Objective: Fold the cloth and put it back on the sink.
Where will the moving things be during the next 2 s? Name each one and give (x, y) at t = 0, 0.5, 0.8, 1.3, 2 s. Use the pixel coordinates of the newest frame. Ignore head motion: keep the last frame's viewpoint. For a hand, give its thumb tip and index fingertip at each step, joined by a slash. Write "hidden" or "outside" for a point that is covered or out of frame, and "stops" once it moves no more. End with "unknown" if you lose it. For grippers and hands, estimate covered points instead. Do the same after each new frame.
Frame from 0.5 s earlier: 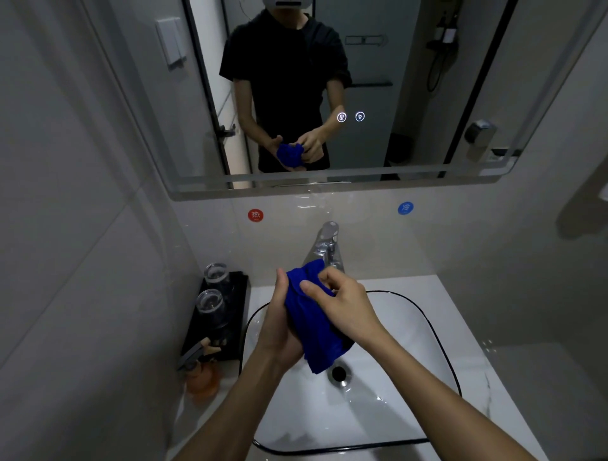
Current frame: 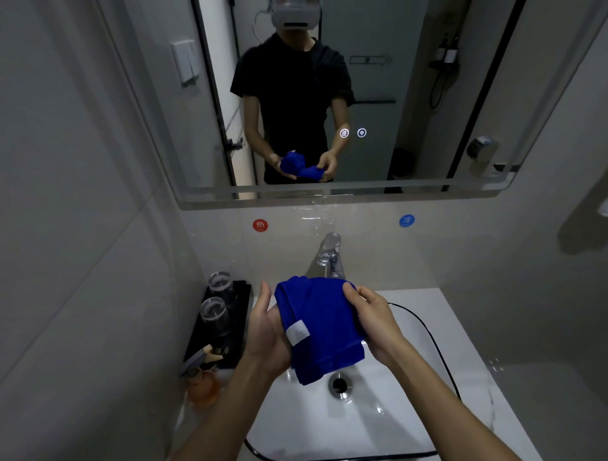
blue cloth: (321, 326) (304, 316) (316, 322) (295, 352) outside
left hand: (267, 280)/(317, 287) (261, 275)/(311, 277) (295, 296)/(304, 292) (262, 342)/(259, 324) (153, 435)/(164, 424)
right hand: (343, 283)/(335, 297) (296, 291)/(303, 289) (334, 280)/(320, 282) (309, 303)/(298, 315) (205, 446)/(200, 423)

